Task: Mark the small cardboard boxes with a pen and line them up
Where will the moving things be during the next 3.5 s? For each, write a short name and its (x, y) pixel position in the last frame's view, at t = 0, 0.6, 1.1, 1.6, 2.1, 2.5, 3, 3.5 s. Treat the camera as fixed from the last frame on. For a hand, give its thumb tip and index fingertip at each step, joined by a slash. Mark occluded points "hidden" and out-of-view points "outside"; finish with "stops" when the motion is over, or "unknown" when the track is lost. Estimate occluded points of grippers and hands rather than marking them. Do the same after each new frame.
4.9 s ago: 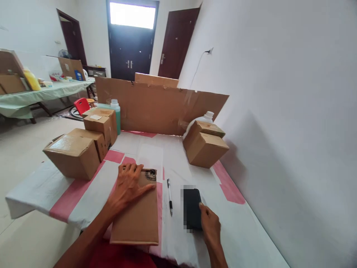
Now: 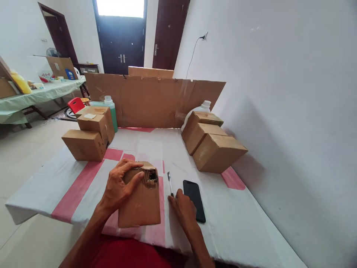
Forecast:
cardboard box with torn corner: (139, 197) (144, 199) (145, 200) (144, 200) (144, 202) (145, 205) (140, 202) (128, 196)
clear pen with black grip: (170, 185) (193, 191) (193, 195) (185, 178) (170, 195) stops
black smartphone: (194, 199) (194, 199) (194, 199) (194, 199) (195, 195) (192, 198) (201, 217) (148, 233)
left hand: (141, 172)/(143, 167) (143, 172)/(149, 172) (143, 173)/(150, 172) (140, 172)/(146, 171) (142, 174)/(146, 172) (142, 176)/(148, 175) (137, 175)/(143, 174) (133, 177)/(141, 175)
right hand: (173, 196)/(175, 199) (166, 180)/(165, 180) (160, 186)/(157, 191) (175, 187)/(176, 192) (184, 199)/(191, 199) (186, 198)/(195, 197) (210, 209)/(181, 200) (165, 208)/(128, 231)

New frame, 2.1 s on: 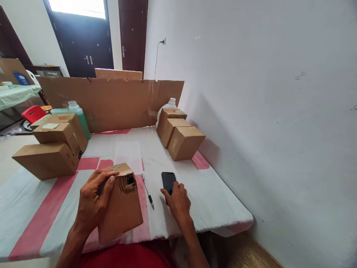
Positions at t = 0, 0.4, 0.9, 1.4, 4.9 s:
cardboard box with torn corner: (119, 204) (120, 207) (114, 206) (99, 204) (204, 154)
black smartphone: (169, 184) (168, 188) (162, 201) (111, 231) (160, 182)
left hand: (114, 178)/(119, 174) (115, 180)/(121, 177) (109, 180)/(116, 177) (105, 183)/(114, 178) (203, 170)/(189, 150)
right hand: (164, 190)/(169, 189) (166, 189)/(173, 187) (177, 192)/(155, 192) (139, 204)/(102, 239) (217, 158)/(209, 158)

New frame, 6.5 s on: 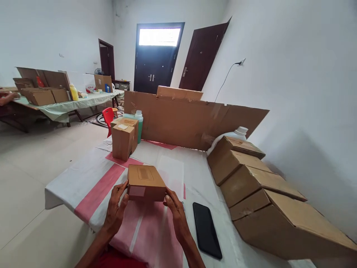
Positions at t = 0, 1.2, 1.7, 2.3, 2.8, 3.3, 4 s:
flat cardboard box with dark ring mark: (146, 183) (158, 209) (150, 206) (157, 217) (158, 219) (155, 219) (154, 218)
clear pen with black grip: (186, 218) (186, 218) (186, 218) (184, 218) (177, 205) (201, 188) (179, 210)
black smartphone: (206, 229) (206, 229) (206, 229) (206, 229) (206, 229) (206, 229) (202, 222)
left hand: (126, 193)/(129, 181) (149, 188)/(144, 174) (147, 193)/(141, 176) (151, 205)/(139, 178) (152, 210)/(141, 178) (150, 203)/(139, 177) (151, 202)/(139, 178)
right hand: (168, 194)/(162, 185) (162, 189)/(183, 179) (152, 197)/(176, 181) (182, 225)/(189, 235) (168, 203)/(164, 203) (193, 191)/(193, 198) (198, 227)/(210, 229)

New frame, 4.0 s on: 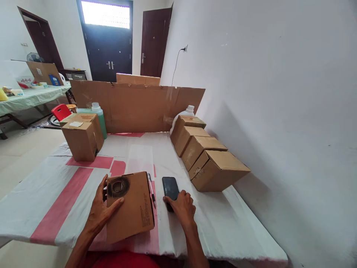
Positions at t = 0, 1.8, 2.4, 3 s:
flat cardboard box with dark ring mark: (129, 207) hidden (125, 204) (123, 195)
black smartphone: (171, 192) (124, 210) (171, 188) (170, 189)
right hand: (168, 198)/(177, 195) (136, 195)/(117, 201) (179, 181)/(165, 180) (175, 183)/(174, 187)

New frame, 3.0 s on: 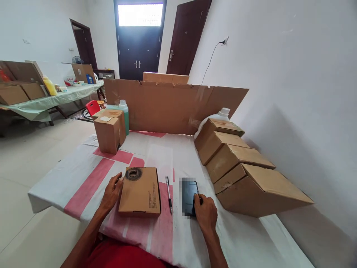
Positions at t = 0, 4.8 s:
flat cardboard box with dark ring mark: (140, 191) (260, 215)

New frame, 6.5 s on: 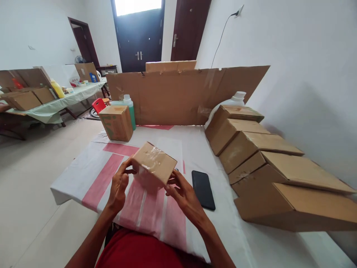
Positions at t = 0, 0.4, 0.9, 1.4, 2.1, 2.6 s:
narrow cardboard box with white label: (154, 165) (149, 159) (154, 210) (150, 211) (150, 215) (149, 214)
clear pen with black grip: (176, 175) (176, 175) (178, 176) (179, 178) (183, 179) (202, 168)
left hand: (127, 171)/(135, 157) (135, 152)/(138, 148) (155, 176)/(150, 156) (148, 174)/(148, 161) (154, 184)/(149, 163) (151, 182)/(146, 163)
right hand: (168, 181)/(166, 168) (153, 170)/(156, 156) (162, 191)/(164, 181) (179, 186)/(181, 191) (166, 174)/(165, 175) (184, 170)/(188, 176)

